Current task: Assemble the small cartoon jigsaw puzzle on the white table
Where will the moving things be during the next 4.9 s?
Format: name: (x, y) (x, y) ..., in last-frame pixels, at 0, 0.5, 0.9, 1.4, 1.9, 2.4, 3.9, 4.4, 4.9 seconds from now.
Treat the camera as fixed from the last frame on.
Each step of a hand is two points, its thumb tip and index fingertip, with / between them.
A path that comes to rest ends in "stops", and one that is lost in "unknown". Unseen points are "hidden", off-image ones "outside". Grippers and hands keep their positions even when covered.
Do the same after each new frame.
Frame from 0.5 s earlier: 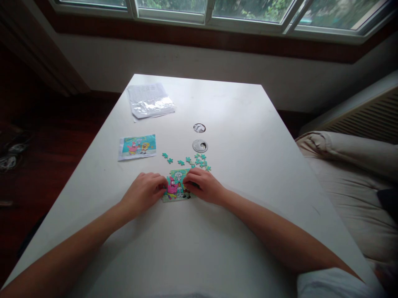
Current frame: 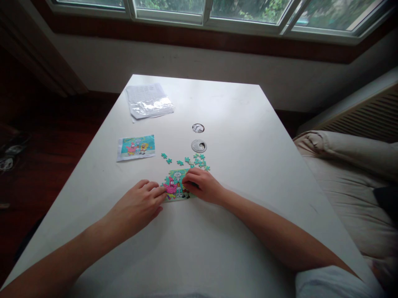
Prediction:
partly assembled cartoon jigsaw puzzle: (180, 185) (185, 186) (199, 190) (206, 188) (209, 191) (209, 191) (203, 190) stops
small green puzzle piece: (187, 161) (187, 161) (187, 161) (193, 164) (188, 169) (183, 183) (187, 199) (188, 201) (189, 203)
left hand: (161, 205)/(168, 200) (162, 211)/(170, 201) (179, 221)/(186, 201) (189, 210)/(196, 194) (181, 192)/(186, 185) (178, 183)/(178, 183) (180, 200)/(182, 200) (186, 203)/(187, 199) (183, 207)/(186, 205)
right hand: (185, 185)/(184, 186) (188, 180)/(187, 182) (192, 165)/(192, 162) (192, 165)/(193, 165) (191, 170)/(192, 169) (184, 184)/(187, 185) (196, 193)/(194, 193) stops

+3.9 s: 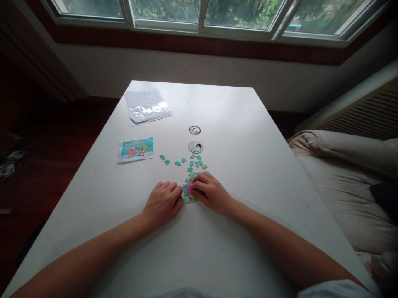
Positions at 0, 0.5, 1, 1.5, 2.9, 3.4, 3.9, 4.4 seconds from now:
left hand: (178, 198)/(180, 198) (183, 201)/(184, 198) (180, 204)/(183, 202) (181, 212)/(186, 208) (180, 211)/(183, 210) (186, 221)/(191, 217) (186, 225)/(193, 213) (186, 223)/(192, 210)
right hand: (192, 192)/(191, 192) (192, 192)/(191, 192) (192, 192)/(191, 192) (192, 192)/(191, 192) (204, 179)/(203, 181) (206, 172)/(204, 174) (169, 162)/(166, 160) (169, 163)/(168, 161)

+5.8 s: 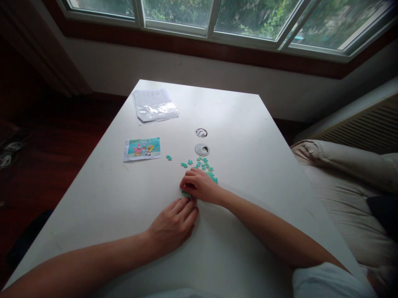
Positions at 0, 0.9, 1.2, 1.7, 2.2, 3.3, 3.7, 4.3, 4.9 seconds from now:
small turquoise puzzle piece: (210, 169) (210, 169) (210, 169) (210, 169) (210, 169) (210, 169) (210, 170) (188, 177) (188, 177)
left hand: (193, 222)/(199, 211) (190, 223)/(197, 212) (191, 222)/(197, 212) (195, 225)/(203, 212) (192, 215)/(200, 203) (191, 215)/(199, 205) stops
right hand: (183, 188)/(182, 189) (187, 186)/(186, 187) (188, 186)/(188, 187) (217, 167)/(215, 167) (214, 172)/(211, 168) (213, 169)/(212, 167) (212, 170)/(209, 167) (190, 174)/(188, 178) (191, 174)/(187, 178)

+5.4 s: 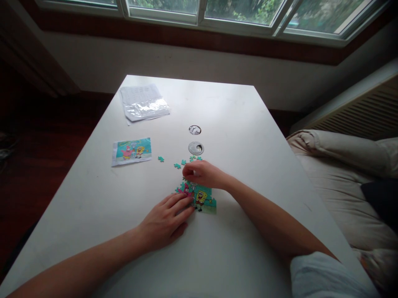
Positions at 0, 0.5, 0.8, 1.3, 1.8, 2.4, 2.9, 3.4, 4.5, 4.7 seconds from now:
small turquoise puzzle piece: (185, 177) (185, 172) (186, 173) (209, 158) hidden hidden hidden hidden hidden hidden
right hand: (188, 178)/(186, 178) (187, 172)/(183, 170) (188, 171)/(184, 170) (212, 156)/(209, 157) (206, 167)/(201, 166) (207, 165)/(203, 165) (206, 163)/(204, 162) (207, 164)/(207, 163) (197, 161)/(197, 162) (199, 159)/(195, 158)

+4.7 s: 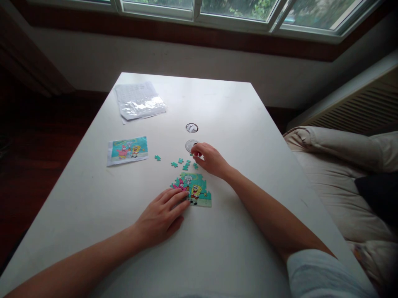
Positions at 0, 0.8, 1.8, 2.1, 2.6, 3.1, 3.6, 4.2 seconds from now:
small turquoise puzzle piece: (192, 155) (179, 173) (176, 173) (178, 173) (176, 169) (188, 156) (184, 159) (179, 174)
right hand: (196, 157)/(191, 156) (181, 172)/(179, 172) (179, 172)/(174, 174) (181, 172)/(178, 175) (180, 170)/(173, 167) (190, 158)/(183, 151) (186, 158)/(189, 157) (180, 172)/(180, 173)

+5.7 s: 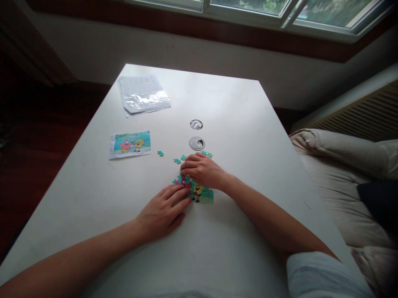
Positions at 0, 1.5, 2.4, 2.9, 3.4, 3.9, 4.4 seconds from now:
right hand: (186, 174)/(182, 177) (189, 169)/(182, 171) (213, 145)/(206, 143) (218, 142)/(211, 141) (215, 150)/(211, 148) (210, 159)/(206, 157) (209, 161)/(205, 158)

